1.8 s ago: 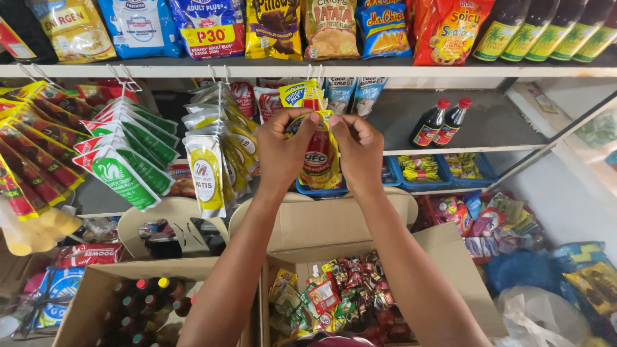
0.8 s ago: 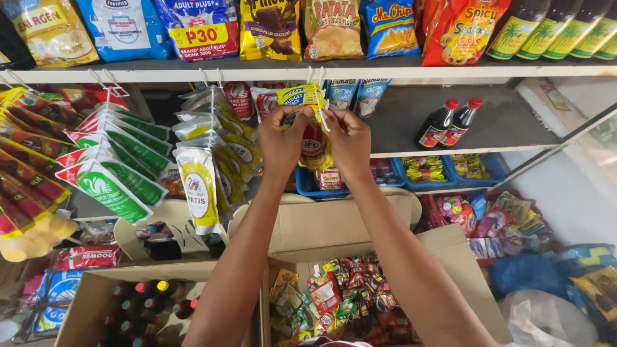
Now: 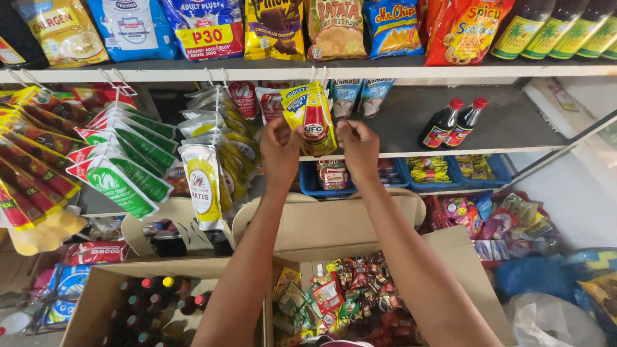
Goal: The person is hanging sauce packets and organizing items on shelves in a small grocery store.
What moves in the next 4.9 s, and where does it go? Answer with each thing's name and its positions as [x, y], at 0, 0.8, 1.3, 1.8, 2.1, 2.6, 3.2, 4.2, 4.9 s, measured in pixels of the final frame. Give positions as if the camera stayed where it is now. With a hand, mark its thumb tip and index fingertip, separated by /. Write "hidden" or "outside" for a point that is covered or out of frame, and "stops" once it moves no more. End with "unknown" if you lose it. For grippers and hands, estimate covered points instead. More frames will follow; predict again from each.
yellow UFC banana ketchup pouch: hidden [322, 338] [322, 338] [322, 338] [324, 343] [325, 340] [336, 323] [355, 243] [335, 188]
left hand: [299, 126]/[290, 121] outside/[294, 345] [316, 344]/outside [319, 345]/[313, 342] outside/[310, 343] [323, 344]/outside [336, 329]/[331, 326] [323, 215]/[315, 221] [337, 157]/[334, 155]
right hand: [341, 123]/[337, 126] [358, 320]/[358, 320] [347, 345]/[347, 343] outside outside [328, 346]/outside [342, 315]/[337, 302] [372, 232]/[369, 234] [351, 162]/[349, 164]

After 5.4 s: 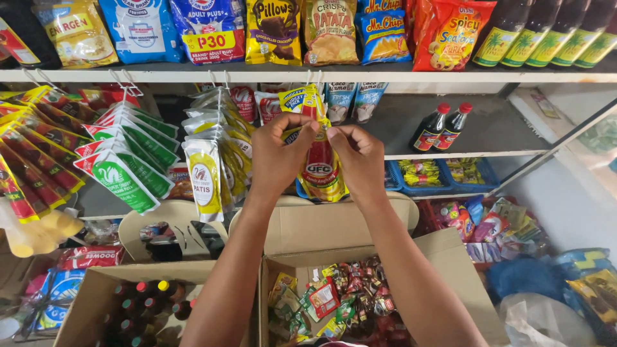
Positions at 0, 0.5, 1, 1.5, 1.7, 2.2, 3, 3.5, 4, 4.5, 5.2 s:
yellow UFC banana ketchup pouch: [321, 164] [319, 161] [319, 142] [320, 134] [319, 128] [378, 174] stops
yellow UFC banana ketchup pouch: hidden hidden hidden hidden hidden [332, 335] [332, 335] outside outside outside [343, 324]
left hand: [314, 124]/[312, 123] [313, 126]/[309, 125] [313, 114]/[309, 112] [311, 104]/[304, 102] [304, 111]/[290, 106] [305, 225]/[287, 212] outside/[313, 346] outside outside outside [341, 314]/[341, 308]
right hand: [332, 131]/[327, 134] [329, 132]/[326, 135] [328, 120]/[325, 124] [327, 112]/[327, 115] [332, 116]/[331, 116] [355, 215]/[352, 218] [347, 341]/[347, 341] outside/[330, 341] outside outside/[338, 346] [351, 342]/[352, 338]

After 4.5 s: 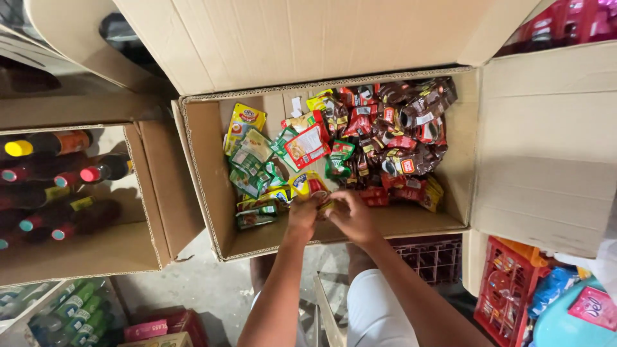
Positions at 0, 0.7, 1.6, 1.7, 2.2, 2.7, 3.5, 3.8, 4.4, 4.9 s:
yellow UFC banana ketchup pouch: [310, 192] [336, 241] hidden hidden hidden hidden hidden hidden hidden hidden
left hand: [320, 195]/[322, 191] [332, 225]/[333, 204] unknown
right hand: [329, 214]/[331, 196] [350, 272]/[353, 255] unknown

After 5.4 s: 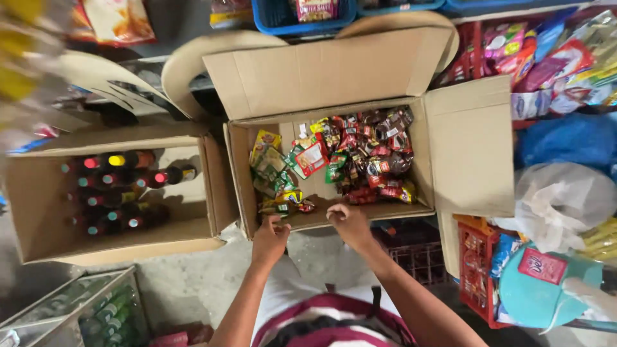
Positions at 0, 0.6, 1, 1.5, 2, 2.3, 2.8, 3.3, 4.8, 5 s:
yellow UFC banana ketchup pouch: [284, 199] [284, 199] [291, 201] [287, 201] [298, 201] [311, 198] [318, 182] [264, 117] outside outside
left hand: [288, 226]/[278, 219] [289, 203]/[290, 197] [288, 202]/[287, 197] [277, 201]/[271, 195] [289, 192]/[290, 191] [290, 184]/[295, 188] [288, 180]/[288, 167] [194, 158]/[140, 62] unknown
right hand: [331, 214]/[330, 209] [308, 201]/[310, 198] [306, 204]/[308, 200] [312, 208]/[309, 193] [301, 200]/[299, 196] [316, 200]/[313, 197] [333, 180]/[331, 177] [273, 104]/[278, 86] unknown

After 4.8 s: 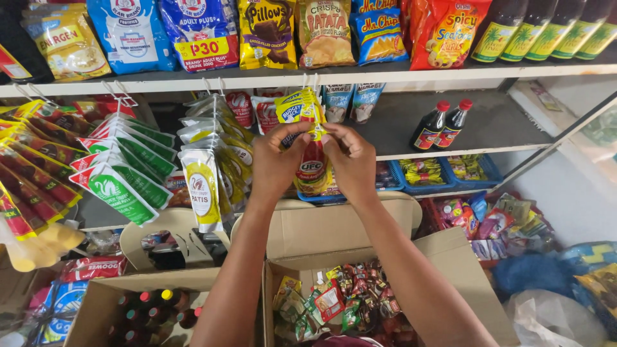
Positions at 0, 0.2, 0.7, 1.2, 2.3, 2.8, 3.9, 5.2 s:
yellow UFC banana ketchup pouch: [311, 161] [310, 146] [306, 130] [310, 150] stops
left hand: [308, 136]/[308, 125] [304, 124]/[305, 113] [294, 128]/[292, 105] [308, 248]/[304, 236] [317, 286]/[313, 274] [321, 291]/[316, 276] [339, 297]/[336, 283] [311, 302]/[306, 294]
right hand: [325, 138]/[325, 127] [323, 131]/[322, 114] [318, 133]/[321, 105] [341, 231]/[343, 211] [342, 272]/[345, 252] [341, 280]/[344, 259] [367, 293]/[366, 275] [341, 292]/[339, 276]

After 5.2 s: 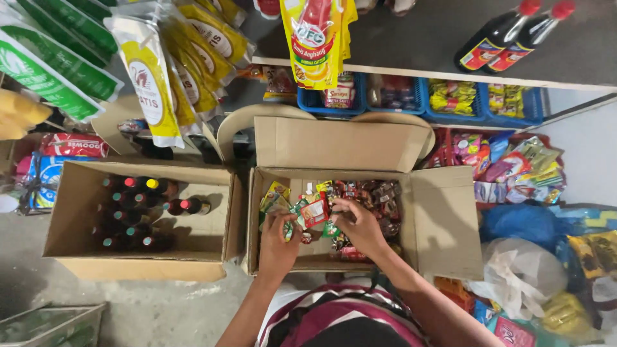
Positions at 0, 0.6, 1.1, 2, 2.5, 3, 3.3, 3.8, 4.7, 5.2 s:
yellow UFC banana ketchup pouch: [276, 194] [276, 194] [282, 200] [297, 207] [315, 226] [322, 216] [315, 220] [342, 215] [347, 70] [333, 66]
left hand: [298, 228]/[294, 218] [279, 214]/[278, 209] [274, 214]/[274, 208] [291, 210]/[289, 207] [302, 228]/[295, 221] [326, 228]/[320, 211] [319, 236]/[317, 212] [321, 189]/[322, 186] [322, 22]/outside outside
right hand: [335, 219]/[336, 200] [305, 220]/[305, 213] [289, 201]/[293, 192] [295, 211]/[303, 201] [318, 228]/[317, 222] [330, 218]/[332, 208] [342, 198]/[341, 195] [385, 176]/[383, 171] [386, 55]/[371, 49] [377, 30]/[361, 23]

